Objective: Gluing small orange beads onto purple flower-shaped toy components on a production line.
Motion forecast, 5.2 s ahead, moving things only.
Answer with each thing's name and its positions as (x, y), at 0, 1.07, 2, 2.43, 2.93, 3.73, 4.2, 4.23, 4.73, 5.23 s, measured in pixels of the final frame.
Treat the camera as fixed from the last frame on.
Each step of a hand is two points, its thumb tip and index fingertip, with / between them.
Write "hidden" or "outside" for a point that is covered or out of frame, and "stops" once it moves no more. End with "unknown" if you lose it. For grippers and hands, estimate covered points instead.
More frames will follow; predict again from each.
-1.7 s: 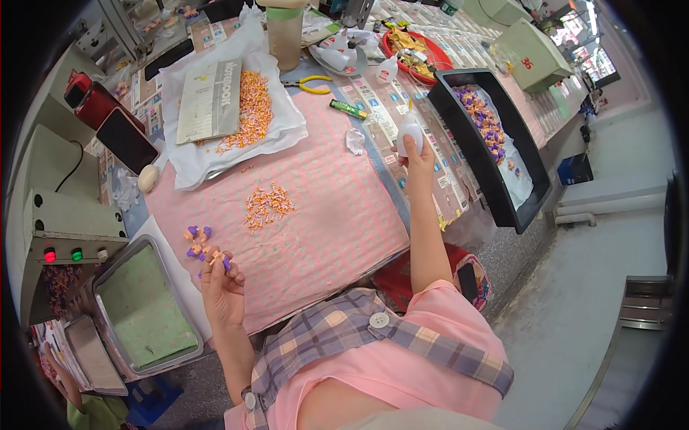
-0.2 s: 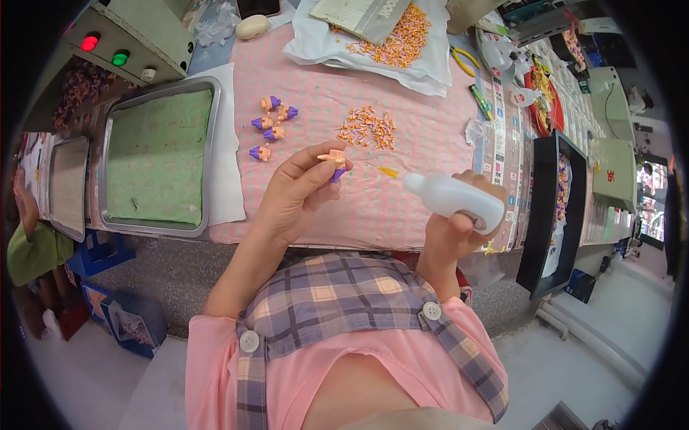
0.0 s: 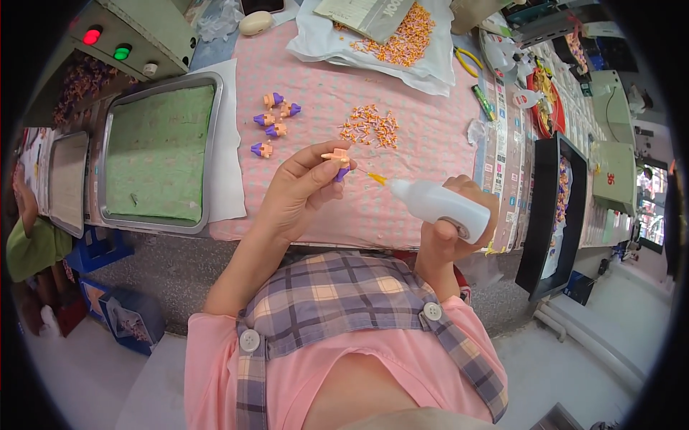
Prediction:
white glue bottle with yellow nozzle: (441, 207) (429, 203) (429, 203) (437, 206) (431, 203) (515, 162) stops
purple and peach toy component: (340, 162) (344, 163) (346, 163) (345, 163) (331, 159) (311, 153) (314, 155) (312, 156) (341, 155) (336, 150)
right hand: (437, 234)/(462, 195) (414, 225)/(452, 189) (415, 223)/(451, 190) (425, 227)/(458, 194) (418, 223)/(453, 191) (510, 161)/(523, 160) (397, 114)/(406, 115) (395, 114)/(404, 115) (375, 149)/(380, 146) (368, 159)/(368, 150)

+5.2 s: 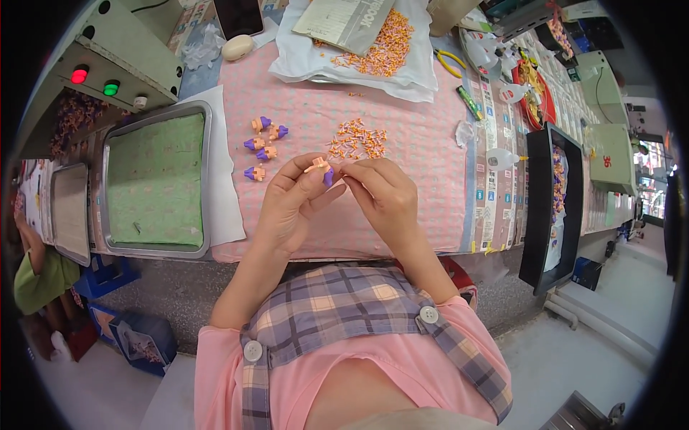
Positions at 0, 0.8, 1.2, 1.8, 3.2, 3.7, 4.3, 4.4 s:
purple and peach toy component: (323, 170) (341, 181) (336, 177) (340, 183) (354, 207) (356, 217) (358, 210) (358, 210)
small orange bead: (342, 172) (350, 169) (349, 176) (353, 177) (354, 194) (354, 204) (349, 210) (350, 212)
left hand: (320, 169)/(323, 157) (335, 178)/(337, 169) (329, 174)/(333, 163) (332, 177)/(335, 165) (352, 213)/(350, 186) (357, 227)/(350, 198) (352, 219)/(348, 194) (347, 213)/(346, 191)
right hand: (355, 174)/(354, 166) (365, 174)/(359, 164) (360, 178)/(359, 171) (370, 181)/(371, 175) (371, 203)/(372, 197) (371, 211)/(369, 208) stops

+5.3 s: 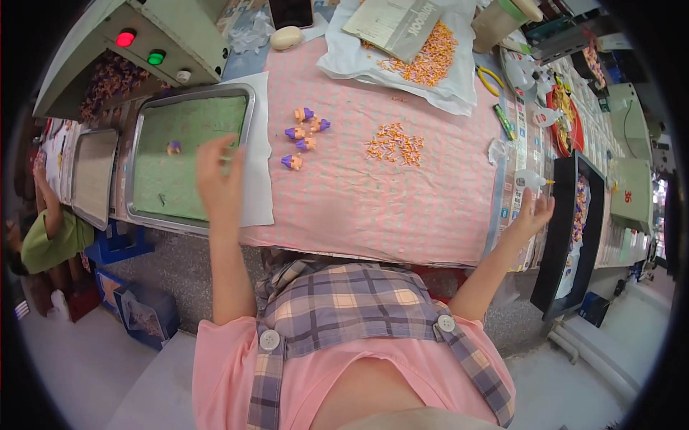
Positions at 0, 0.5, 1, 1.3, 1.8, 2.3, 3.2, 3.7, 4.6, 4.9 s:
white glue bottle with yellow nozzle: (530, 181) (532, 183) (509, 206) (485, 236) (464, 229) (457, 227) (466, 231) (534, 186) stops
purple and peach toy component: (293, 162) (308, 161) (366, 184) (370, 185) (372, 184) (372, 184) (372, 185) (353, 177) (358, 172) (377, 167)
left hand: (243, 152)/(232, 140) (316, 167)/(314, 158) (361, 177)/(367, 168) (367, 181)/(375, 174) (368, 182)/(375, 174) (368, 182)/(374, 175) (368, 179)/(373, 173) (344, 174)/(351, 163) (350, 172)/(354, 163) (372, 169)/(374, 157)
right hand: (535, 193)/(546, 194) (527, 180)/(533, 176) (506, 225)/(509, 191) (475, 265)/(494, 220) (442, 247)/(475, 219) (436, 242)/(471, 216) (445, 245)/(476, 222) (526, 182)/(537, 180) (434, 151)/(437, 147) (400, 172)/(400, 162)

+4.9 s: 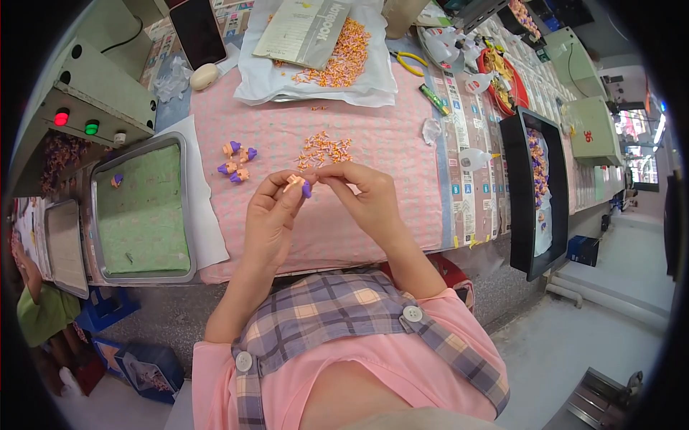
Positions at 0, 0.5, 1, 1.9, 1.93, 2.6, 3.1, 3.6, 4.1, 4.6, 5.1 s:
purple and peach toy component: (299, 185) (296, 185) (300, 194) (306, 203) (307, 203) (310, 208) (309, 205) (312, 208) (316, 211) (322, 212) (324, 212)
small orange bead: (318, 176) (315, 179) (325, 183) (318, 194) (318, 194) (323, 197) (324, 195) (325, 198) (328, 202) stops
left hand: (299, 187)/(300, 174) (293, 184)/(294, 171) (302, 191)/(300, 176) (311, 203)/(312, 184) (311, 204)/(312, 185) (319, 212)/(313, 190) (317, 210)/(312, 185) (314, 212)/(316, 187) (320, 213)/(322, 189) (321, 213)/(325, 193) (329, 215)/(324, 196)
right hand: (328, 181)/(325, 172) (327, 177)/(326, 170) (339, 186)/(339, 179) (337, 200)/(336, 194) (337, 200)/(336, 195) (340, 203)/(340, 198) (340, 200)/(342, 196) (342, 203)/(341, 199) (347, 206)/(349, 204) stops

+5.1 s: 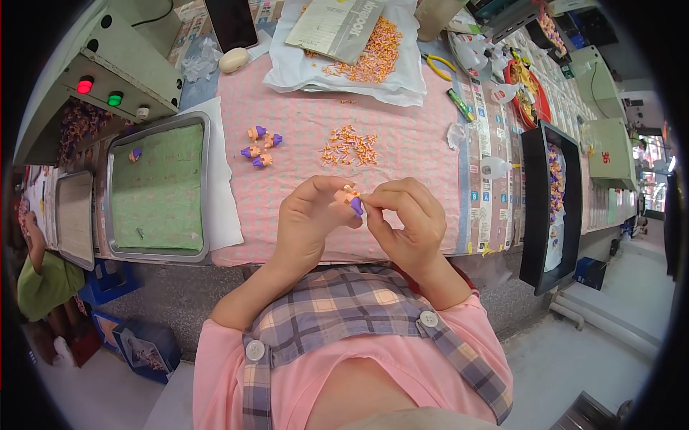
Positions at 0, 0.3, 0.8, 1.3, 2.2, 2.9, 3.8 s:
purple and peach toy component: (351, 201) (353, 204) (353, 210) (353, 208) (354, 209) (358, 212) (143, 164)
small orange bead: (356, 193) (358, 197) (359, 203) (355, 201) (357, 215) (358, 218) hidden
left hand: (353, 207)/(350, 187) (354, 208)/(348, 186) (356, 220)/(357, 197) (353, 221)/(356, 198) (348, 213)/(348, 191) (349, 218)/(352, 209) (245, 160)/(236, 148)
right hand: (373, 202)/(377, 198) (371, 205)/(376, 200) (372, 210)/(374, 201) (373, 207)/(369, 201) (372, 213)/(374, 209) (378, 216)/(375, 211) (517, 185)/(515, 188)

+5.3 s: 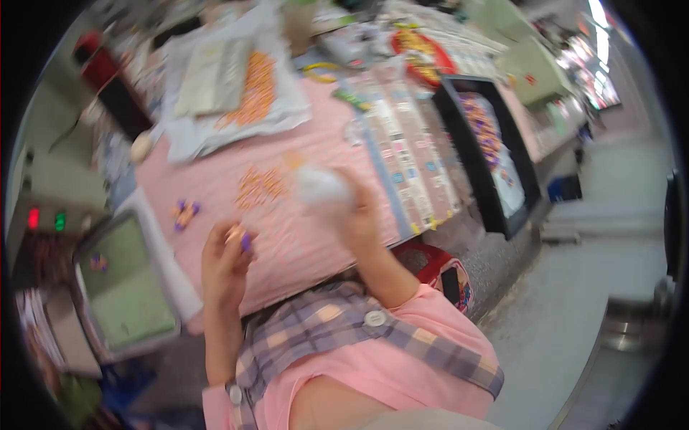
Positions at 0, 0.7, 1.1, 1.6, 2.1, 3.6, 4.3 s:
white glue bottle with yellow nozzle: (323, 188) (328, 244) (318, 246) (313, 246) (312, 247) (394, 151) (394, 151)
purple and peach toy component: (240, 238) (226, 253) (225, 251) (226, 249) (229, 249) (217, 244) (240, 245)
small orange bead: hidden hidden hidden hidden hidden (287, 189) (261, 230)
left hand: (239, 236)/(238, 220) (236, 241)/(242, 232) (236, 239)/(242, 230) (236, 239)/(243, 228) (240, 240)/(244, 226) (218, 244)/(220, 226) (250, 245)/(254, 231)
right hand: (316, 208)/(323, 173) (333, 281)/(347, 222) (321, 275)/(338, 225) (320, 272)/(334, 224) (322, 272)/(336, 222) (296, 185)/(299, 182) (274, 229)/(271, 221)

